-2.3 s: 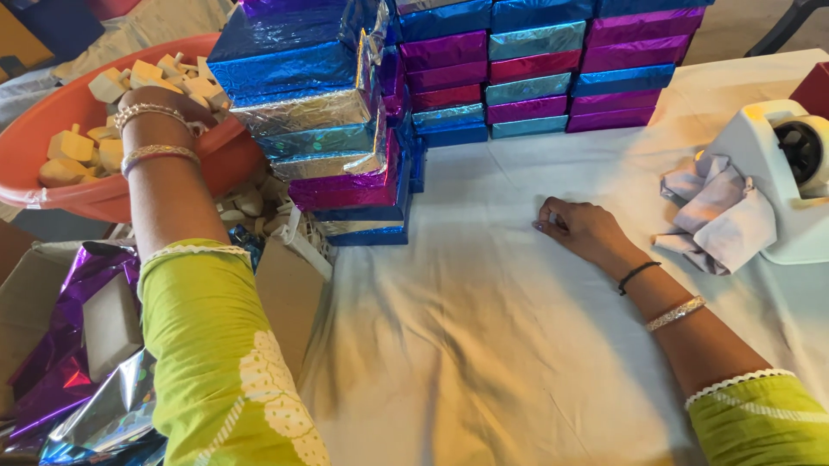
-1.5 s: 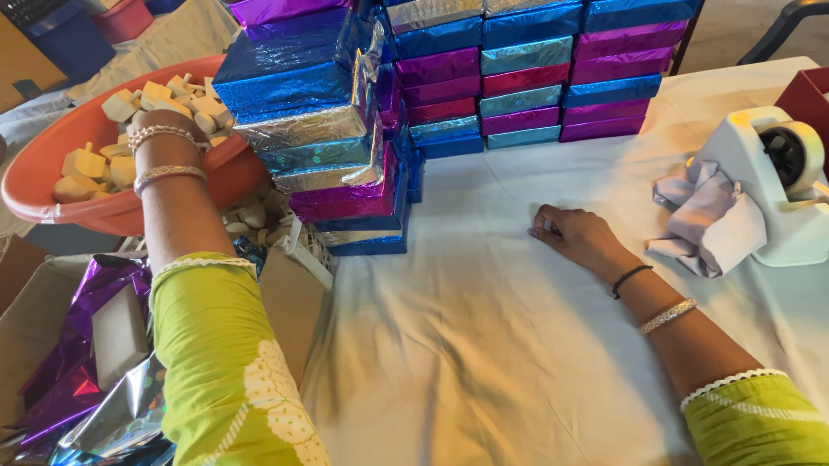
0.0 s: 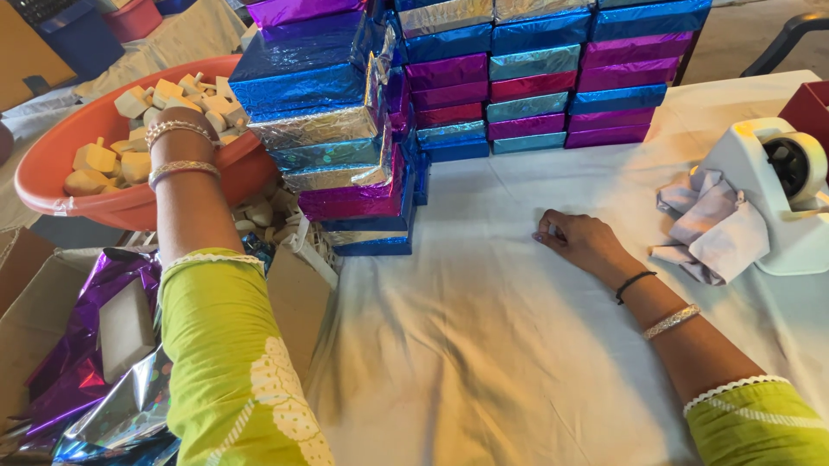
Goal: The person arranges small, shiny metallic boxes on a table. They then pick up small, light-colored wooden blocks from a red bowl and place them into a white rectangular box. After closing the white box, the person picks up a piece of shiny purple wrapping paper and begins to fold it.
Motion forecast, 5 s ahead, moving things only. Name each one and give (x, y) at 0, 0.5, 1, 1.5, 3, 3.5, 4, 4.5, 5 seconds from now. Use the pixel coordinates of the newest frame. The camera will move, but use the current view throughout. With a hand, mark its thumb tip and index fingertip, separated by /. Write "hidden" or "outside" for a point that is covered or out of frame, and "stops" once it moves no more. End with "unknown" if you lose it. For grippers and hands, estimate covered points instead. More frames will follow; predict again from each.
pale lilac cloth: (712, 229) (712, 229) (712, 229) (712, 229) (560, 260) (585, 231) (615, 207) (597, 216) (587, 237)
pale wooden spinning top: hidden hidden hidden (543, 218) hidden hidden (558, 219) (556, 220) (564, 214)
pale wooden spinning top: hidden hidden hidden hidden (544, 205) (583, 187) (542, 170) (517, 191) (496, 209)
left hand: (214, 137)/(198, 134) (177, 104)/(149, 89) unknown
right hand: (536, 237)/(546, 231) (535, 237)/(546, 233) (540, 220)/(542, 221) (584, 177)/(556, 193) (554, 191)/(555, 183) (637, 150)/(604, 158) (632, 144)/(621, 159) (598, 176)/(593, 178) (585, 187)/(587, 195)

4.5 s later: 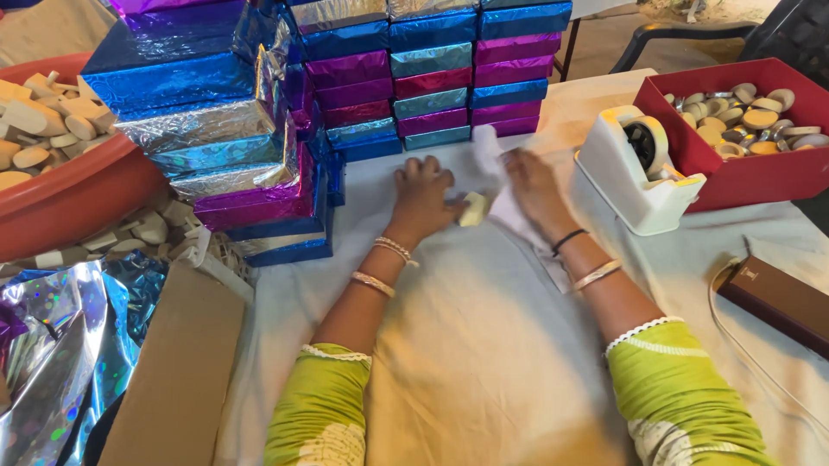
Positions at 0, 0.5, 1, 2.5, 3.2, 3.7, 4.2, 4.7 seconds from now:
pale lilac cloth: (508, 201) (502, 222) (545, 218) (547, 230) stops
pale wooden spinning top: (474, 208) (480, 202) (479, 190) (450, 206) stops
pale wooden spinning top: (434, 182) (417, 202) stops
left hand: (465, 205)/(449, 193) (487, 219)/(475, 201) (490, 205)/(474, 180) (10, 157)/outside outside (55, 118)/(38, 139) (64, 125)/(43, 135) (101, 159)/(89, 157)
right hand: (506, 164)/(503, 166) (497, 175)/(500, 183) (543, 146)/(547, 166) (527, 180)/(546, 182) stops

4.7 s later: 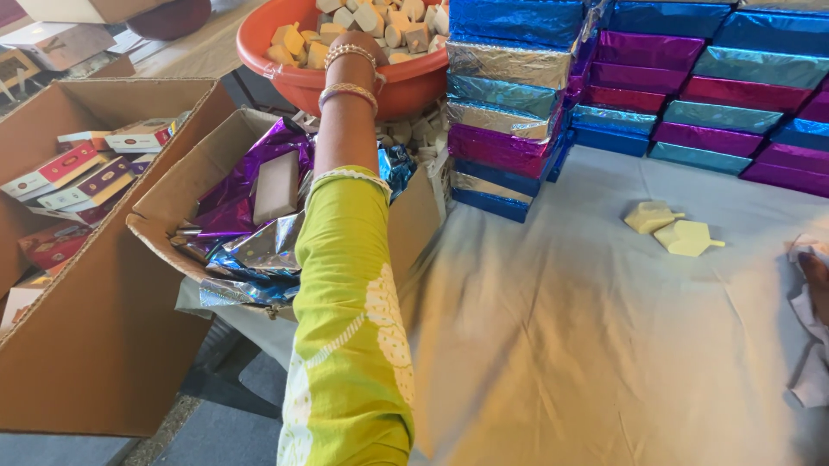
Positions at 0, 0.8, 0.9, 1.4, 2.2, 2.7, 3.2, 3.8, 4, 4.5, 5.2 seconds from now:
left hand: (382, 73)/(374, 68) (416, 77)/(394, 80) (423, 76)/(401, 84) (416, 55)/(407, 62) (405, 66)/(385, 66) (398, 67)/(375, 75) (406, 64)/(391, 64) (413, 53)/(390, 64) (402, 57)/(403, 62) (387, 42)/(384, 36) outside
right hand: (792, 260)/(785, 279) (805, 267)/(821, 280) (805, 268)/(822, 281) (803, 260)/(823, 281) (803, 262)/outside (805, 260)/outside (800, 260)/outside (801, 257)/outside (801, 257)/outside (794, 255)/(820, 260) (808, 230)/(827, 245)

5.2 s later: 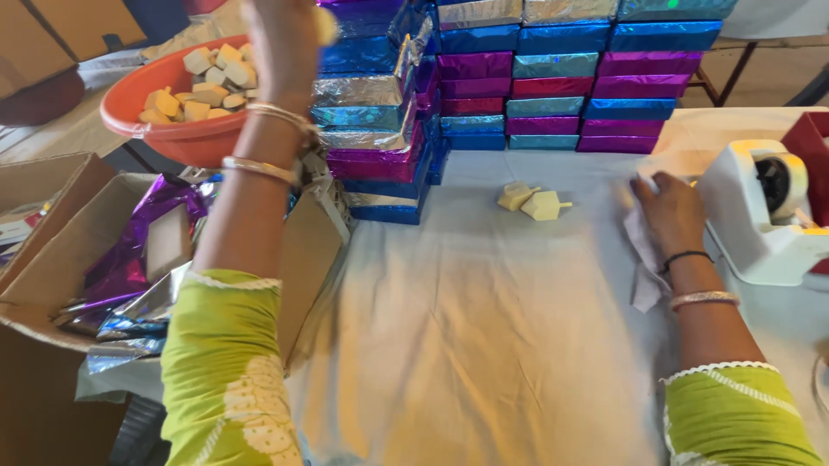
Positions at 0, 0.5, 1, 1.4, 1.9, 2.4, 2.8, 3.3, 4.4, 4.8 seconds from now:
pale lilac cloth: (642, 246) (569, 252) (608, 235) (617, 226) (616, 209) (651, 216) (678, 200) stops
small round wooden top: (324, 26) (471, 105) (588, 168) (586, 175) (593, 189) hidden hidden hidden (581, 214) (581, 214)
left hand: (313, 15)/(315, 8) (600, 157)/(605, 143) (589, 165)/(592, 157) (591, 192)/(595, 165) (610, 204)/(601, 180) (592, 207)/(597, 193) (583, 224)/(585, 214) (587, 213)/(584, 212) (564, 218)/(569, 215) (567, 215)/(572, 212)
right hand: (632, 180)/(649, 188) (602, 160)/(579, 166) (630, 154)/(631, 175) (612, 179)/(626, 181) (610, 157)/(616, 184) (651, 156)/(656, 168) (666, 145)/(684, 139) outside outside outside

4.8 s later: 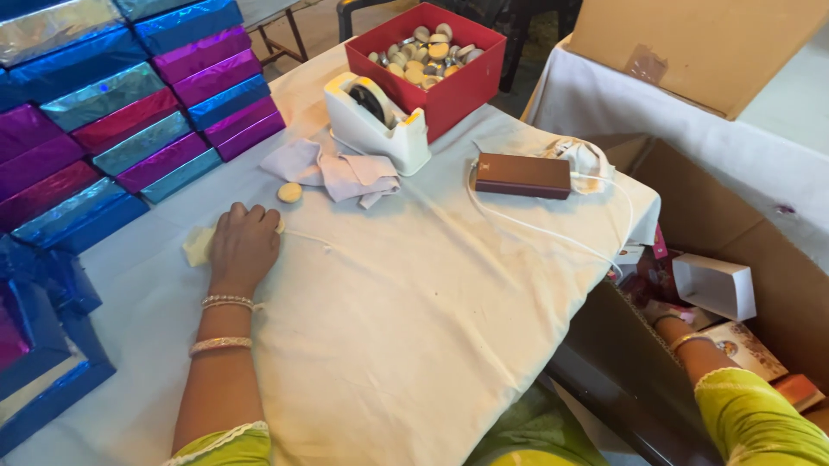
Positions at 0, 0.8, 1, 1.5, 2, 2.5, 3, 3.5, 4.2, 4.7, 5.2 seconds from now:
white box base with foil lining: hidden hidden hidden hidden (657, 256) (680, 121) (304, 258) (303, 246) (306, 241) (293, 247) (293, 247)
white box lid with floral print: hidden hidden hidden hidden (660, 249) (682, 111) (314, 244) (313, 240) (325, 228) (355, 190) (359, 205)
left hand: (273, 233)/(274, 227) (272, 232)/(273, 226) (268, 234)/(270, 228) (259, 236)/(264, 230) (264, 228)/(268, 222) (253, 208)/(255, 201) (263, 213)/(271, 209) (266, 213)/(270, 201) (273, 237)/(275, 203) (278, 232)/(283, 218) (246, 228)/(250, 211)
right hand: (627, 303)/(643, 293) (622, 300)/(634, 298) (621, 313)/(634, 301) (611, 309)/(628, 294) (681, 238)/(686, 248) (726, 128)/(701, 110) (306, 201)/(306, 193) (281, 245)/(287, 202) (285, 222)/(289, 191) (334, 147)/(318, 150) (351, 170)/(343, 158)

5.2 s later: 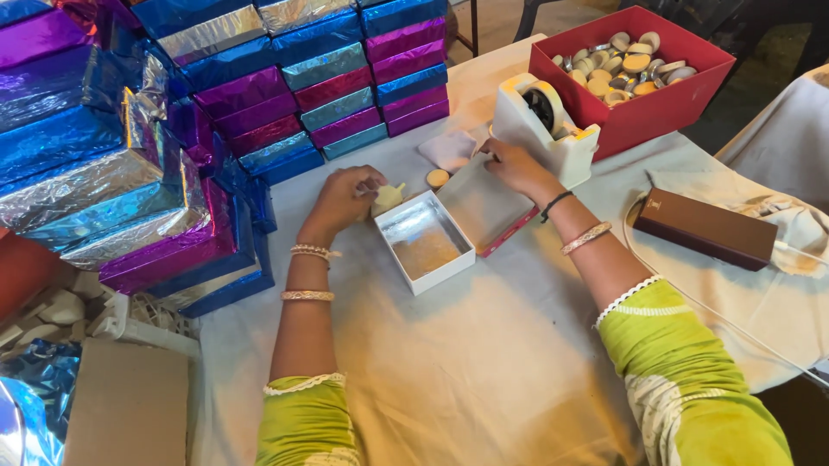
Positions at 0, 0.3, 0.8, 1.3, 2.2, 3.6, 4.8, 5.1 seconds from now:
pale wooden spinning top: (389, 195) (389, 195) (389, 195) (387, 196) (384, 196) (407, 210) (396, 202) (396, 202)
pale wooden spinning top: hidden (361, 200) (372, 185) (405, 221) (403, 236) (403, 236) (412, 240) (405, 238)
white box base with foil lining: (425, 242) (425, 242) (423, 245) (423, 249) (415, 245) (411, 237) (402, 227) (402, 227)
white box lid with floral print: (486, 205) (489, 207) (489, 207) (489, 207) (489, 207) (489, 207) (474, 210) (493, 224)
left hand: (376, 200)/(384, 184) (367, 217)/(367, 181) (380, 204)/(379, 173) (402, 232)/(407, 210) (383, 198)/(387, 181) (406, 222)/(409, 213) (411, 263)/(424, 242) (402, 262)/(414, 238)
right hand: (485, 166)/(480, 152) (483, 173)/(475, 144) (458, 251)/(448, 232) (436, 228)/(437, 204) (428, 228)/(432, 205) (423, 207)/(432, 192) (459, 186)/(454, 171) (459, 183)/(467, 184)

